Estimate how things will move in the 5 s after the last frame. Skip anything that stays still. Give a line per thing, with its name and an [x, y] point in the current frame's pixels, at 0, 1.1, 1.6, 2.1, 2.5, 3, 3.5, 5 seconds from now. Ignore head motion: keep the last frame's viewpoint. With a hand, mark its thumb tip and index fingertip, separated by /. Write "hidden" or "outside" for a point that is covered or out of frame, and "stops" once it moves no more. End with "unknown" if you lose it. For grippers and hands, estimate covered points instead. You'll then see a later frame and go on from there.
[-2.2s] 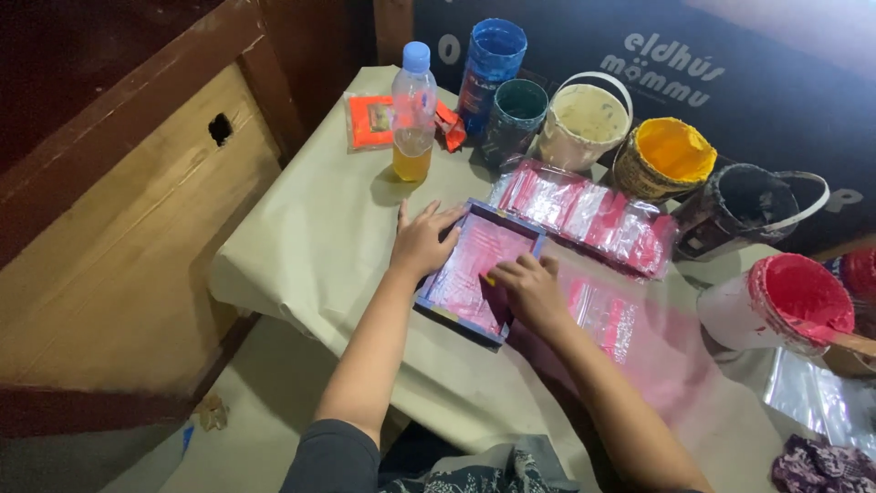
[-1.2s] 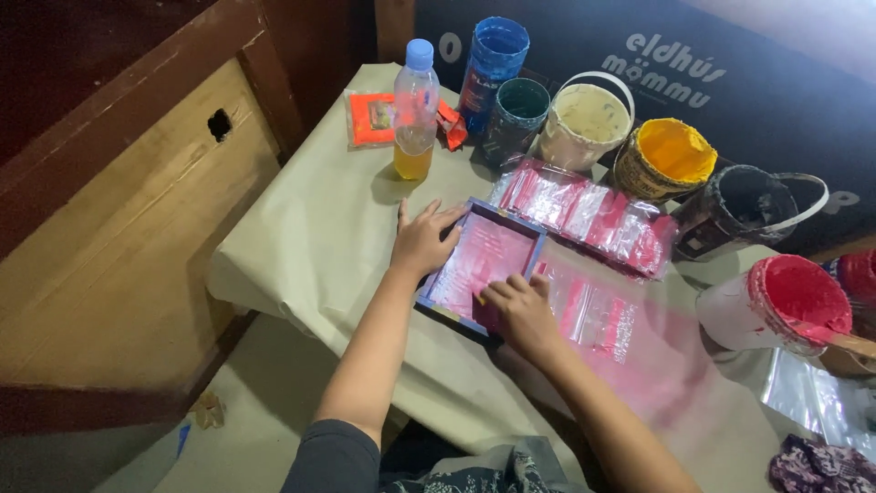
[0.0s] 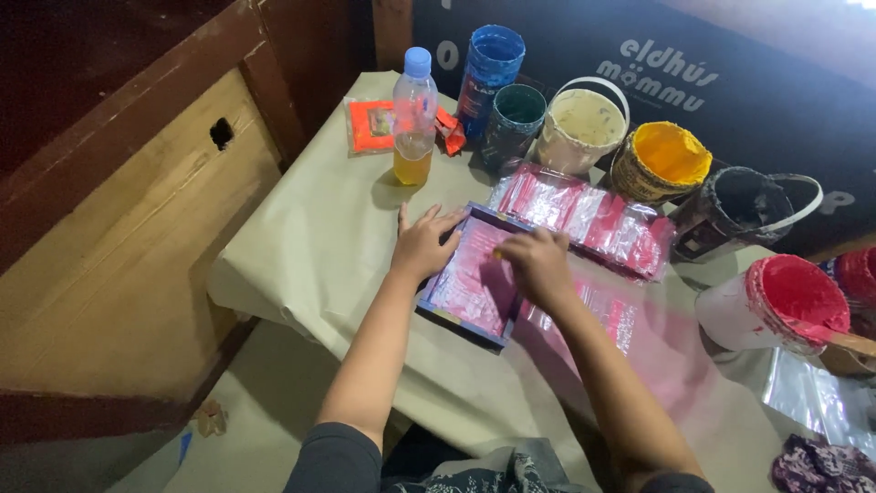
small yellow squeegee: [497, 253] [496, 278] [502, 266] [483, 288] [498, 248] [467, 298] [482, 228] [501, 229]
right hand: [506, 252]/[500, 256] [505, 285]/[501, 287] [510, 278]/[505, 275] [493, 301]/[487, 297] [507, 262]/[506, 262] [476, 313]/[472, 306] [481, 242]/[479, 240] [501, 235]/[503, 236]

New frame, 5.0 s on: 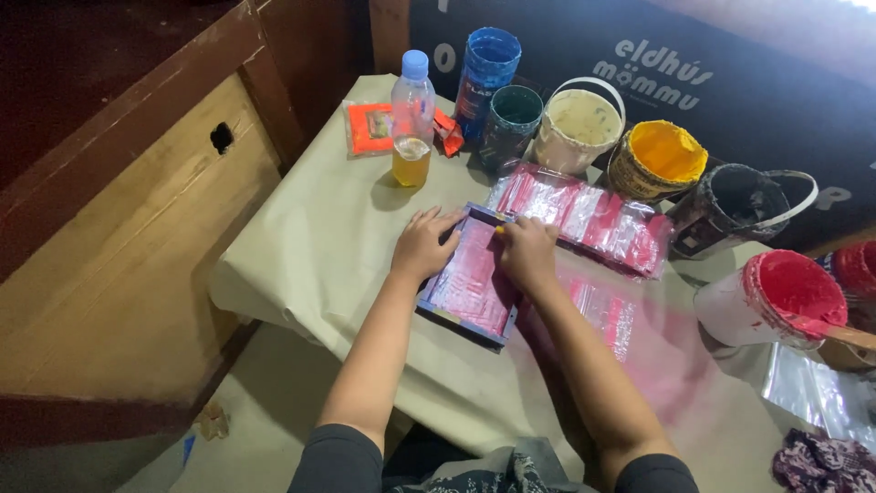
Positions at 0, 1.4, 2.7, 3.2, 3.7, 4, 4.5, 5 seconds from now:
small yellow squeegee: [500, 230] [487, 281] [482, 301] [499, 239] [470, 307] [469, 323] [474, 327] [464, 321]
left hand: [459, 234]/[463, 216] [459, 235]/[464, 215] [458, 234]/[463, 216] [457, 234]/[462, 216] [458, 234]/[463, 215] [461, 233]/[460, 215] [458, 262]/[456, 241] [451, 257]/[447, 242]
right hand: [500, 237]/[502, 237] [493, 295]/[490, 299] [493, 311]/[486, 306] [503, 250]/[501, 249] [473, 317]/[471, 315] [466, 332]/[473, 321] [547, 326]/[542, 312] [549, 329]/[541, 318]

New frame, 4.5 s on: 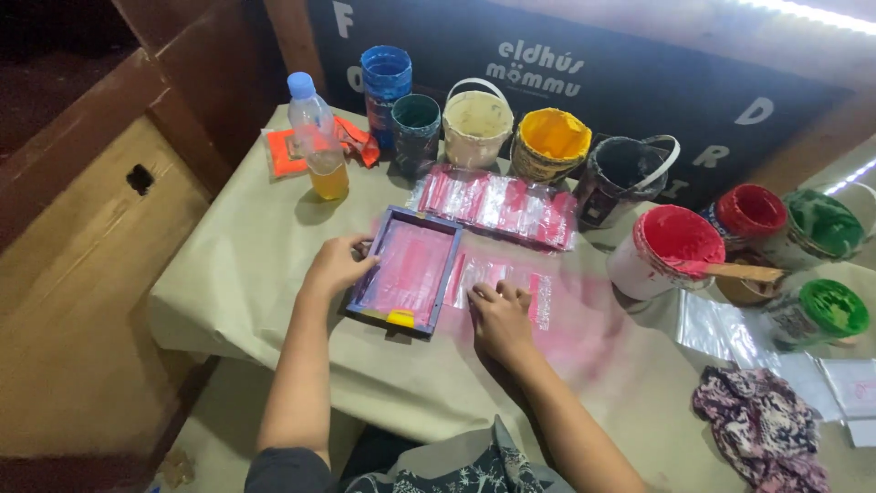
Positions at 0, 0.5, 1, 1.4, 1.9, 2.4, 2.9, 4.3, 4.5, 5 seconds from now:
blue screen printing frame with pink mesh: [407, 271] [402, 270] [396, 274] [364, 272] [303, 264] [298, 254] stops
small yellow squeegee: [400, 319] [392, 316] [377, 321] [339, 324] [290, 310] [283, 301] stops
strip of clear plastic bags with red stripes: [479, 281] [479, 281] [479, 281] [479, 281] [479, 281] [463, 285] [462, 282] [493, 206] [489, 198] [496, 200]
left hand: [376, 261]/[374, 242] [371, 258]/[368, 245] [365, 264]/[364, 251] [329, 264]/[329, 252] [265, 258]/[263, 245] [374, 272]/[383, 256] [384, 256]/[385, 253] [403, 180]/[393, 169] [416, 167]/[408, 160] [423, 173]/[420, 165]
right hand: [474, 309]/[468, 297] [476, 311]/[468, 302] [477, 313]/[468, 301] [475, 309]/[469, 296] [482, 309]/[470, 290] [556, 279]/[552, 272] [540, 284]/[540, 284] [579, 223]/[589, 213] [576, 202]/[585, 190] [571, 234]/[571, 222]

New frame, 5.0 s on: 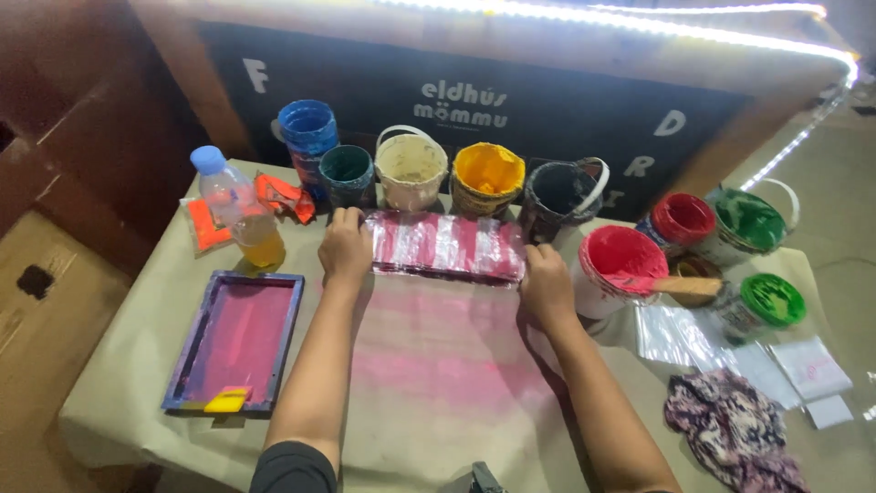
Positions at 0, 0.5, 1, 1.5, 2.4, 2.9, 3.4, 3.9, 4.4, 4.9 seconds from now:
floral patterned rag: [730, 427] [748, 441] [671, 447] [584, 420] [584, 418] [529, 396] [448, 345] [435, 331] [442, 319] [462, 327]
left hand: [365, 229]/[361, 221] [593, 389]/[601, 385] [586, 442]/[585, 437] [467, 423]/[493, 395] [481, 401]/[492, 372] [430, 400]/[439, 369] [365, 347]/[366, 325] [366, 314]/[371, 295] [359, 311]/[367, 288] [392, 315]/[397, 296]
right hand: [526, 267]/[524, 254] [680, 437]/[694, 418] [600, 446]/[596, 430] [514, 417]/[495, 385] [514, 405]/[496, 371] [463, 394]/[440, 365] [384, 344]/[367, 322] [379, 307]/[377, 301] [380, 305]/[367, 287] [408, 309]/[400, 292]

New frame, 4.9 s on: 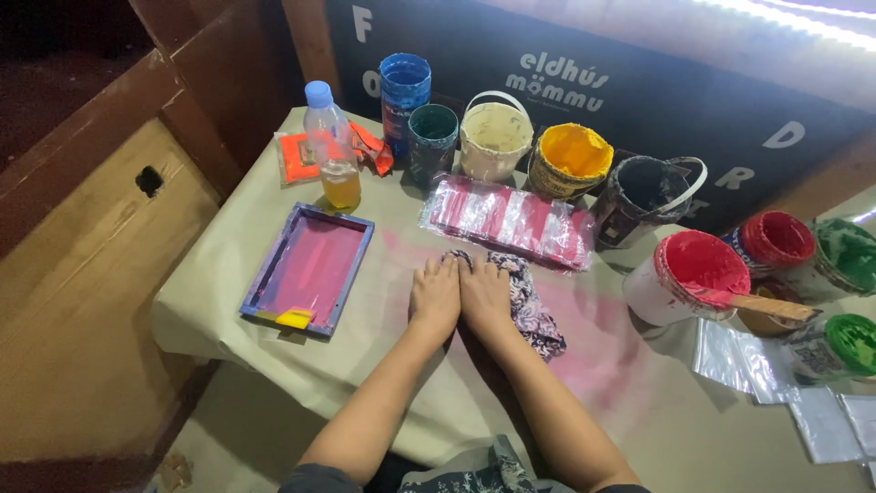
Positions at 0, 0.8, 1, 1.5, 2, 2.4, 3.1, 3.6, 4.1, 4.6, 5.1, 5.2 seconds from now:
floral patterned rag: [521, 301] [575, 321] [587, 328] [621, 346] [634, 359] [604, 342] [553, 318] [531, 307] [512, 299] [504, 299] [537, 314] [549, 317]
left hand: [449, 278]/[456, 262] [510, 294]/[513, 278] [521, 300]/[527, 282] [569, 310]/[575, 296] [577, 319]/[585, 304] [534, 304]/[543, 289] [466, 283]/[476, 267] [441, 278]/[452, 259] [417, 273]/[430, 254] [411, 276]/[425, 256] [453, 288]/[469, 270] [470, 291]/[485, 273]
right hand: [466, 275]/[460, 259] [528, 296]/[520, 278] [542, 299]/[534, 282] [586, 316]/[580, 297] [591, 334]/[588, 310] [550, 316]/[545, 292] [486, 290]/[481, 269] [465, 282]/[458, 261] [445, 277]/[436, 256] [438, 275]/[432, 254] [482, 288]/[477, 268] [497, 292]/[492, 271]

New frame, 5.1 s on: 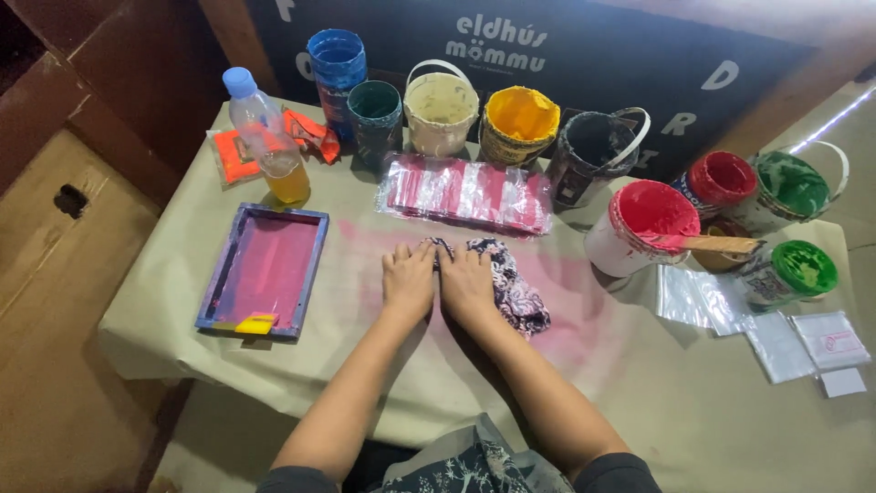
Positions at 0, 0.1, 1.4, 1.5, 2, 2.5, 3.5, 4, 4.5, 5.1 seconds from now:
floral patterned rag: [505, 285] [516, 287] [600, 311] [589, 305] [517, 284] [522, 290] [525, 292] [524, 290] [572, 307] [567, 308]
left hand: [419, 271]/[433, 251] [436, 272]/[449, 252] [516, 276]/[529, 262] [500, 272]/[511, 259] [417, 261]/[430, 243] [416, 284]/[432, 261] [420, 285]/[435, 260] [423, 277]/[434, 251] [487, 278]/[499, 259] [478, 274]/[489, 259]
right hand: [448, 267]/[440, 248] [462, 269]/[455, 249] [545, 292]/[534, 264] [527, 285]/[518, 261] [447, 267]/[438, 245] [447, 278]/[440, 261] [452, 270]/[444, 257] [450, 267]/[443, 251] [514, 271]/[506, 258] [503, 273]/[494, 256]

